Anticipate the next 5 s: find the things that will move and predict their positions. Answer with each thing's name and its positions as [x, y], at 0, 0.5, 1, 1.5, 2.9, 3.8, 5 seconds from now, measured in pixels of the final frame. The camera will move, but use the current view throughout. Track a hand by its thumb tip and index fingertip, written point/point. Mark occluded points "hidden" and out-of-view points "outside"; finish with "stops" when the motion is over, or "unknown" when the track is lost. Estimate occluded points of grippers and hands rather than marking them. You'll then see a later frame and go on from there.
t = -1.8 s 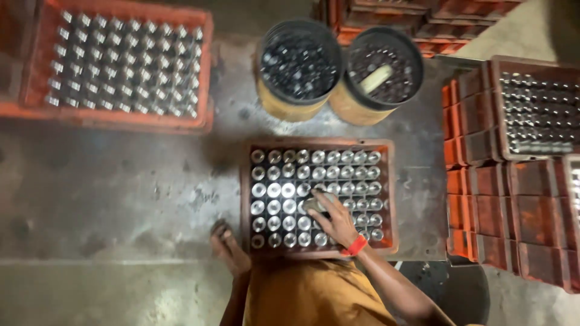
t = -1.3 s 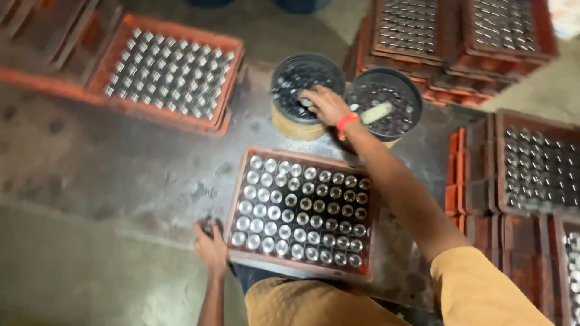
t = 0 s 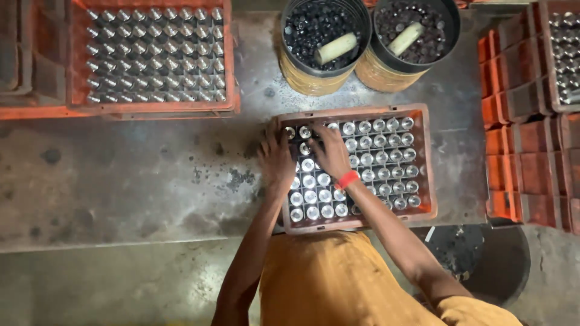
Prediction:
shiny metal cylinder: hidden [319, 129] [335, 135] [331, 128] hidden hidden hidden
left hand: [291, 146]/[282, 126] [296, 129]/[285, 117] [267, 125]/[274, 120] [293, 142]/[299, 131] [345, 127]/[336, 117] [332, 137]/[344, 118] [365, 139]/[374, 124]
right hand: [311, 143]/[312, 128] [297, 132]/[301, 123] [334, 120]/[323, 118] [325, 138]/[325, 127] [356, 125]/[359, 117] [363, 135]/[364, 124] [398, 130]/[397, 118]

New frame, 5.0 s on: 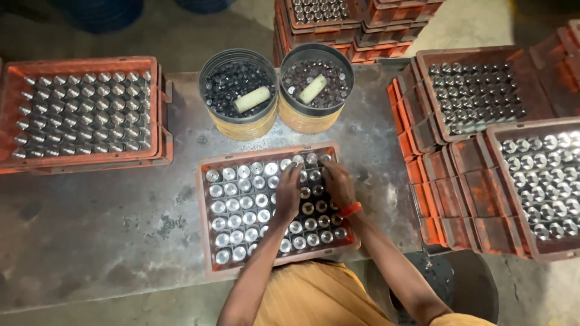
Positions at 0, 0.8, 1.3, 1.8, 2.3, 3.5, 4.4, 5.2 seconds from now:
shiny metal cylinder: [325, 159] [342, 169] [325, 159] stops
shiny metal cylinder: hidden hidden hidden [238, 189] [253, 190] [234, 188] stops
shiny metal cylinder: hidden hidden hidden hidden hidden [258, 197] [235, 204] [235, 204]
left hand: [296, 178]/[301, 163] [228, 221]/[226, 216] [224, 219]/[220, 212] [222, 185]/[216, 170] [234, 192]/[227, 184] [218, 205]/[211, 199] [224, 220]/[224, 204] [235, 243]/[233, 228]
right hand: [323, 167]/[321, 157] [329, 169]/[334, 164] [308, 181]/[308, 174] [238, 189]/[234, 183] [244, 187]/[251, 183] [266, 183]/[264, 181] [243, 224]/[241, 215] [251, 234]/[245, 225]

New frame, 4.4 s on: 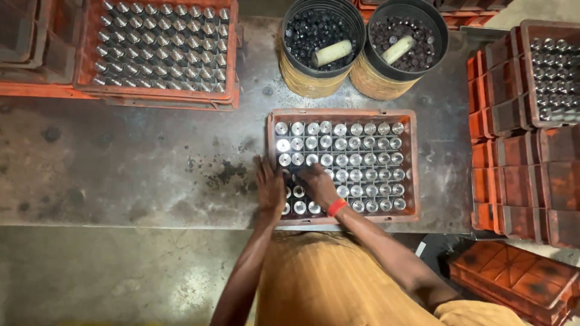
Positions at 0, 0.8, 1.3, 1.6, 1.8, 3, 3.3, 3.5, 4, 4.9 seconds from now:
shiny metal cylinder: hidden [299, 192] [315, 195] [306, 199] [299, 191] [299, 191] [299, 191] hidden hidden hidden
shiny metal cylinder: hidden [300, 208] [300, 208] [300, 208] [300, 208] [314, 207] [299, 208] [299, 208] hidden hidden
left hand: [278, 175]/[280, 159] [284, 199]/[284, 184] [276, 191]/[274, 183] [290, 205]/[285, 188] [285, 217]/[292, 199] [295, 216]/[291, 209] [293, 202]/[292, 196] [309, 168]/[302, 150] [317, 140]/[308, 131] [310, 168]/[303, 155]
right hand: [297, 182]/[296, 173] [307, 192]/[302, 182] [323, 183]/[323, 175] [305, 207]/[305, 192] [311, 204]/[308, 193] [309, 212]/[308, 200] [315, 195]/[314, 188] [327, 152]/[329, 144] [319, 141]/[322, 135] [325, 163]/[324, 154]

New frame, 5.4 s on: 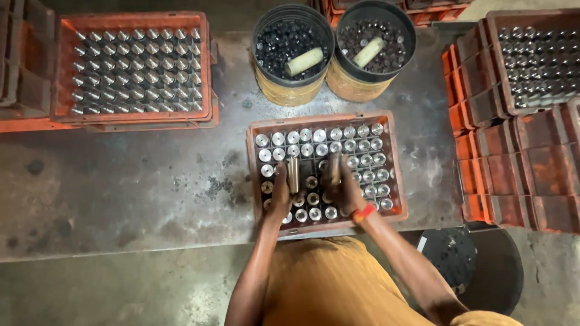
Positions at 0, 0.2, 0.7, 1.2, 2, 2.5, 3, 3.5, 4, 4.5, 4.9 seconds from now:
shiny metal cylinder: [334, 169] [313, 172] [309, 168] [309, 168] [309, 168] [309, 168] [309, 168] [309, 168] [309, 168] hidden hidden
shiny metal cylinder: hidden hidden [312, 183] [329, 190] [312, 182] [312, 182] [312, 182] [312, 182] [312, 182] hidden hidden
left hand: [294, 163]/[291, 159] [300, 181]/[295, 167] [297, 186]/[292, 178] [296, 184]/[293, 180] [303, 205]/[294, 198] [300, 218]/[305, 203] [300, 213]/[300, 210] [305, 220]/[300, 209] [299, 228]/[298, 217] [323, 157]/[314, 149] [321, 145]/[311, 139]
right hand: [335, 155]/[324, 157] [311, 179]/[312, 163] [306, 182]/[307, 179] [322, 193]/[320, 185] [331, 196]/[329, 188] [324, 211]/[318, 199] [317, 215]/[311, 209] [332, 216]/[326, 206] [323, 226]/[316, 213] [334, 152]/[336, 141] [350, 141]/[350, 138]

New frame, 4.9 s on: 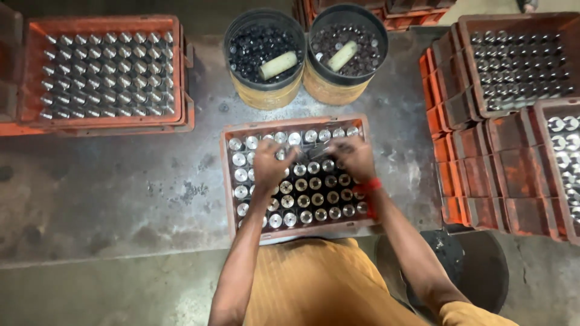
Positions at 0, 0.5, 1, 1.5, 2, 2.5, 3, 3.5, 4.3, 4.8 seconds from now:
shiny metal cylinder: hidden hidden hidden hidden hidden hidden [317, 201] [349, 197] [327, 199] [315, 200]
left hand: [298, 149]/[289, 143] [287, 172]/[298, 152] [293, 169]/[297, 158] [300, 179]/[293, 165] [297, 186]/[298, 174] [299, 190]/[293, 181] [302, 210]/[292, 198] [287, 190]/[290, 187] [302, 219]/[306, 204] [300, 218]/[301, 213]
right hand: [326, 145]/[327, 141] [318, 166]/[314, 155] [313, 169]/[314, 162] [317, 183]/[319, 168] [314, 189]/[311, 181] [325, 189]/[325, 181] [316, 208]/[316, 199] [344, 192]/[343, 186] [320, 220]/[318, 206] [318, 222]/[315, 204]

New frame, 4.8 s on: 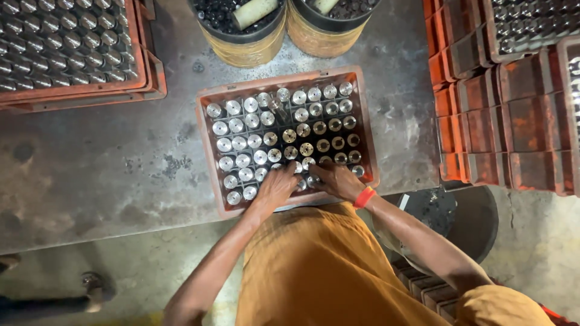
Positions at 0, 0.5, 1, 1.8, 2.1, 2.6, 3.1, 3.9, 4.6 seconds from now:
shiny metal cylinder: hidden hidden hidden [326, 107] [358, 101] [318, 111] [318, 111] hidden hidden
left hand: [294, 183]/[294, 178] [293, 167]/[288, 160] [280, 129]/[274, 116] [313, 103]/[301, 100] [296, 106]/[290, 105] [305, 127]/[315, 113] [315, 135]/[314, 124] [310, 146]/[316, 128] [313, 145]/[304, 139]
right hand: [312, 186]/[309, 168] [327, 171]/[327, 162] [323, 162]/[316, 153] [321, 111]/[321, 102] [378, 81]/[360, 78] [347, 122]/[345, 111] [331, 128]/[331, 119] [333, 142]/[334, 128] [361, 137]/[360, 128]

